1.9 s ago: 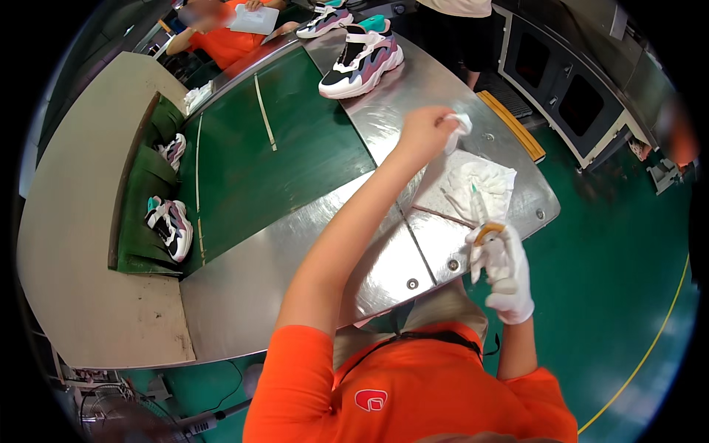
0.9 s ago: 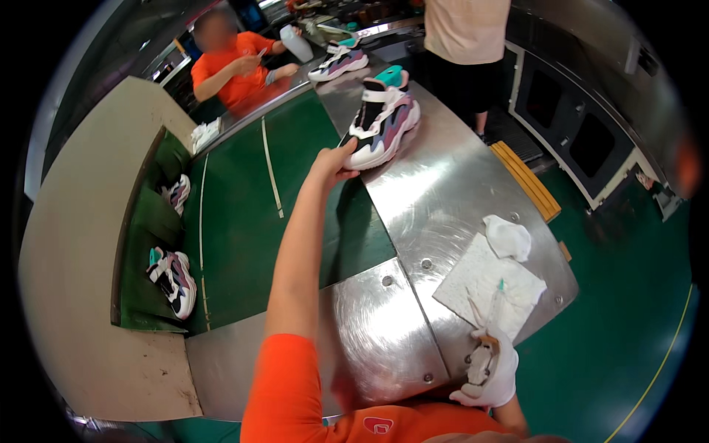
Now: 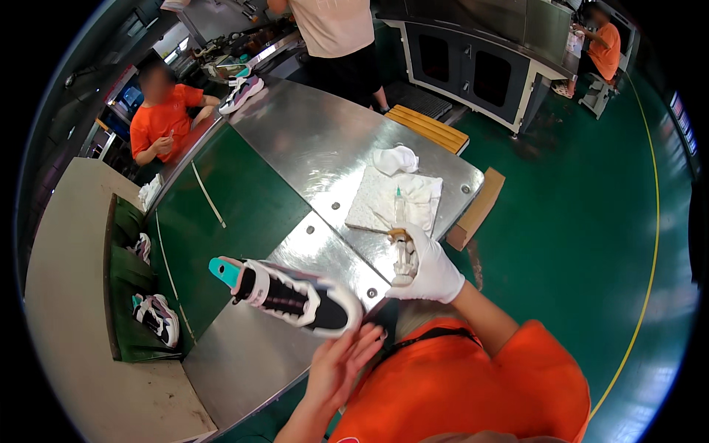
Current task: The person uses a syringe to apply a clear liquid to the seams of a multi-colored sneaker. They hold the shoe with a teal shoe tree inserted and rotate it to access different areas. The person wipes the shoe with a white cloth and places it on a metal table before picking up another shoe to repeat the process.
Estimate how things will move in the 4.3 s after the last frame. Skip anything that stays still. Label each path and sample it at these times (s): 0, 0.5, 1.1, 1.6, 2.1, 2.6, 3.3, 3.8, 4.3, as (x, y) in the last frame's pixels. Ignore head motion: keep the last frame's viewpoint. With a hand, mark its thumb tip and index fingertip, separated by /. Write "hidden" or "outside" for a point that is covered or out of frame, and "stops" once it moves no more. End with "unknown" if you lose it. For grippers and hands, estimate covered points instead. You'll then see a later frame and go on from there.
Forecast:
multi-colored sneaker with teal shoe tree: (290, 297) (304, 287) (254, 336) (234, 335) (231, 341) (239, 332) (238, 333) (241, 329) (243, 326)
clear syringe with green tip and yellow grip: (399, 218) (398, 208) (388, 221) (289, 279) (267, 300) (276, 298) (269, 298) (278, 288) (297, 277)
left hand: (347, 330)/(363, 325) (270, 297)/(257, 248) (294, 370)/(290, 360) (287, 361)/(288, 350) (285, 364)/(285, 349) (291, 360)/(289, 351) (288, 370)/(288, 353) (290, 362)/(288, 352) (287, 361)/(287, 349)
right hand: (390, 295)/(397, 226) (401, 273)/(397, 215) (431, 281)/(399, 224) (303, 262)/(300, 269) (262, 272)/(274, 290) (265, 274)/(288, 286) (267, 274)/(274, 289) (251, 261)/(300, 270) (277, 241)/(322, 258)

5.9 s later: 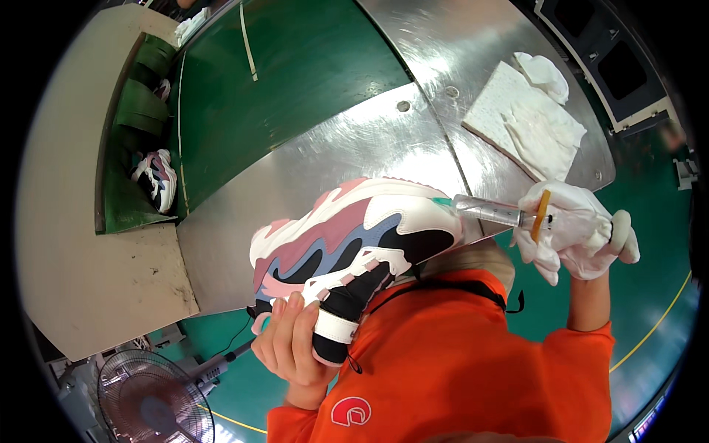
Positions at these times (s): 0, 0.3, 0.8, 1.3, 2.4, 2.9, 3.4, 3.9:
multi-colored sneaker with teal shoe tree: (343, 255) (352, 253) (353, 252) (352, 237) (333, 187) (335, 195) (351, 246) (351, 240)
clear syringe with green tip and yellow grip: (498, 213) (508, 226) (515, 242) (492, 246) (464, 215) (509, 204) (524, 149) (503, 134)
left hand: (337, 314)/(310, 304) (364, 312)/(310, 306) (367, 308)/(313, 304) (351, 293)/(302, 271) (290, 171)/(264, 163) (298, 215)/(267, 179) (350, 305)/(306, 296) (346, 297)/(301, 281)
right hand: (621, 252)/(543, 214) (628, 290)/(522, 228) (603, 294)/(522, 245) (524, 395)/(501, 256) (476, 352)/(467, 245) (508, 364)/(516, 225) (473, 285)/(518, 169) (453, 263)/(500, 153)

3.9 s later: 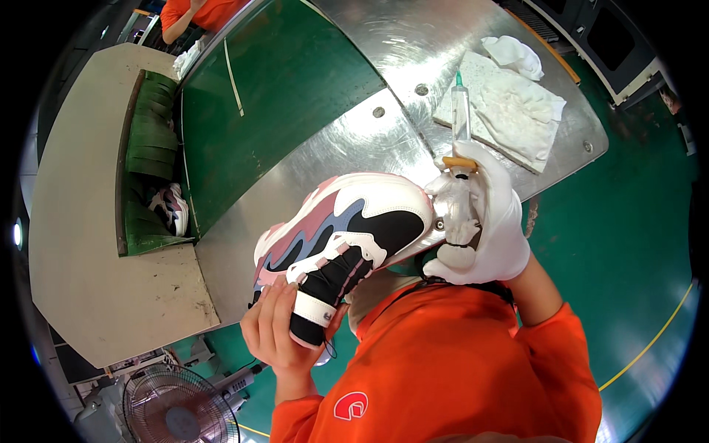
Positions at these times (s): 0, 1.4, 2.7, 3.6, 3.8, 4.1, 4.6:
multi-colored sneaker with teal shoe tree: (336, 246) (319, 216) (305, 254) (285, 243) (292, 246) (310, 236) (351, 232)
clear syringe with green tip and yellow grip: (461, 124) (502, 131) (405, 171) (327, 156) (326, 158) (324, 165) (377, 169)
left hand: (337, 299)/(290, 285) (408, 203)/(407, 180) (253, 204)/(252, 119) (230, 206)/(240, 121) (224, 209)/(239, 123) (226, 195)/(236, 133) (232, 179)/(255, 140)
right hand: (431, 261)/(460, 144) (464, 232)/(498, 140) (659, 349)/(465, 134) (435, 238)/(367, 119) (430, 229)/(363, 124) (425, 247)/(360, 139) (454, 202)/(412, 152)

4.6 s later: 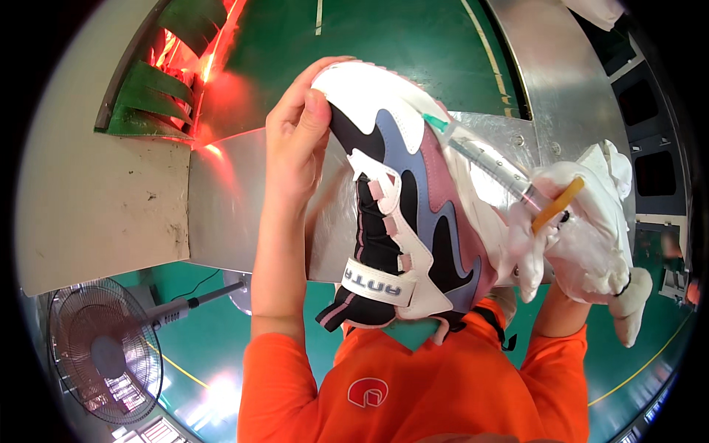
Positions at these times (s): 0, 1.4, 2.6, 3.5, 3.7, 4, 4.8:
multi-colored sneaker with teal shoe tree: (415, 205) (411, 227) (397, 219) (376, 200) (348, 207) (366, 225) (374, 230)
clear syringe with green tip and yellow grip: (496, 166) (524, 284) (535, 286) (533, 273) stops
left hand: (320, 85)/(349, 62) (325, 99)/(356, 87) (317, 98)/(342, 119) (299, 153)/(299, 143) (270, 195)/(265, 181) (290, 275)/(299, 262) (307, 288)/(320, 272)
right hand: (557, 230)/(527, 170) (573, 350)/(536, 284) (575, 360)/(546, 286) (565, 314)/(539, 285) (562, 317)/(531, 288) (561, 321)/(525, 289) (565, 322)/(519, 284)

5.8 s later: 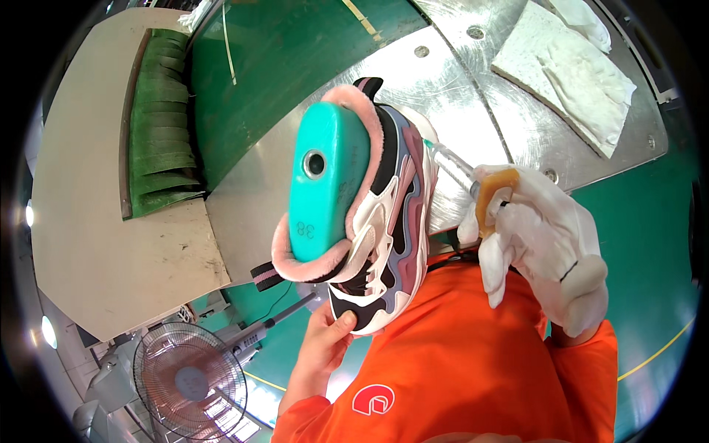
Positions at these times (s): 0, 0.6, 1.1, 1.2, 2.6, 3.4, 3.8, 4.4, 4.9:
multi-colored sneaker with teal shoe tree: (363, 210) (397, 212) (391, 212) (387, 213) (330, 153) (325, 147) (329, 140) (330, 164) (341, 173)
clear syringe with green tip and yellow grip: (461, 174) (451, 180) (442, 194) (439, 200) (469, 100) (458, 89) (453, 83) (507, 89) (564, 64)
left hand: (348, 313)/(364, 292) (413, 328)/(421, 285) (402, 329)/(423, 283) (392, 327)/(419, 288) (312, 122)/(277, 80) (308, 107)/(287, 78) (308, 100)/(288, 76) (314, 140)/(277, 98) (351, 180)/(275, 149)
right hand: (593, 252)/(485, 184) (590, 268)/(476, 165) (522, 360)/(489, 173) (533, 346)/(483, 189) (465, 212)/(428, 152) (454, 205)/(422, 151) (450, 194)/(422, 141) (474, 210)/(466, 141) (453, 125)/(478, 71)

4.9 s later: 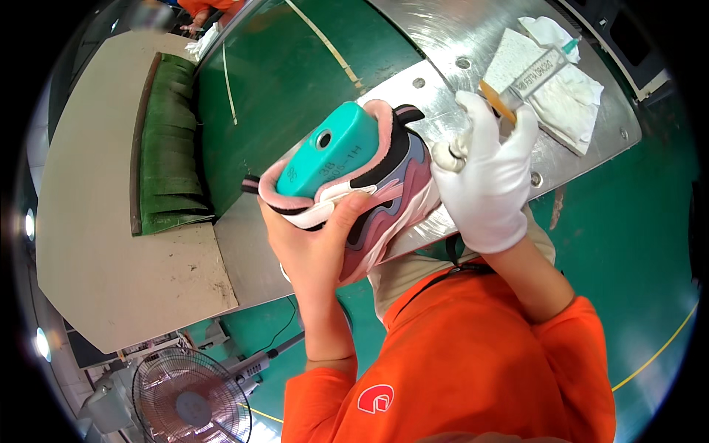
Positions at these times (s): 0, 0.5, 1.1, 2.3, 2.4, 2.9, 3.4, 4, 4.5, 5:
multi-colored sneaker with teal shoe tree: (357, 186) (374, 199) (375, 203) (375, 204) (375, 203) (334, 208) (341, 222) (333, 249) (338, 258) (369, 248)
clear syringe with green tip and yellow grip: (532, 80) (562, 55) (484, 175) (468, 195) (470, 198) (542, 128) (516, 61) (536, 80) (530, 94) (482, 125)
left hand: (367, 190)/(297, 167) (385, 210)/(299, 194) (377, 240)/(290, 216) (387, 234)/(288, 213) (386, 235)/(297, 208) (316, 235)/(261, 219) (332, 270)/(264, 253) (317, 287)/(297, 286) (319, 291)/(301, 292) (355, 271)/(352, 259)
right hand: (447, 142)/(464, 95) (497, 110)/(510, 52) (551, 285)/(496, 179) (522, 337)/(490, 210) (531, 339)/(497, 218) (592, 272)/(539, 139) (560, 378)/(524, 66) (530, 339)/(542, 93) (526, 255)/(538, 104) (489, 223)/(455, 170)

